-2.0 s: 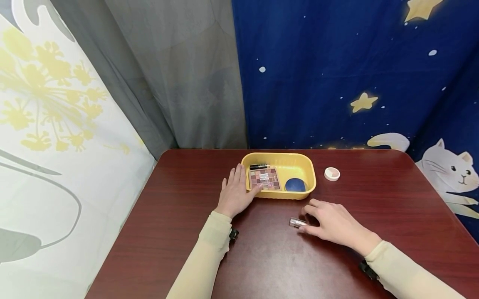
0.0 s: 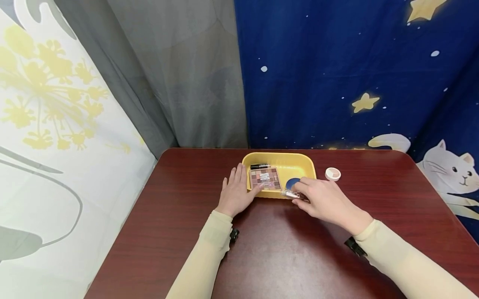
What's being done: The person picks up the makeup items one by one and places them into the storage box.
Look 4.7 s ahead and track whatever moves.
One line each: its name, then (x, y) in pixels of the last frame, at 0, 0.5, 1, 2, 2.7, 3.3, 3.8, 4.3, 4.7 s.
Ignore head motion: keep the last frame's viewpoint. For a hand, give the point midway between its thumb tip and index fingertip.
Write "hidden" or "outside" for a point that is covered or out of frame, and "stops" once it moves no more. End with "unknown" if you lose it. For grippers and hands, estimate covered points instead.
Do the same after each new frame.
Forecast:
clear lip gloss tube: (291, 194) (287, 177) (288, 175) (284, 169) (283, 167) (284, 166) stops
right hand: (292, 200) (286, 182) (287, 177) (284, 168) (285, 166) (285, 167) (290, 165) (302, 166) (311, 165)

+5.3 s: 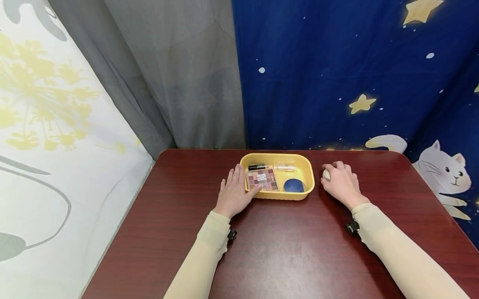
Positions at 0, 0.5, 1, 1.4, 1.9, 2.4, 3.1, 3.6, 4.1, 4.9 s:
small round white makeup jar: (328, 174) (327, 175) (328, 177) (328, 173) (322, 168) (312, 165) (296, 167) (290, 171) (285, 174) (280, 173)
right hand: (319, 173) (320, 175) (322, 177) (322, 173) (317, 167) (306, 164) (290, 168) (283, 174) (280, 176) (274, 176)

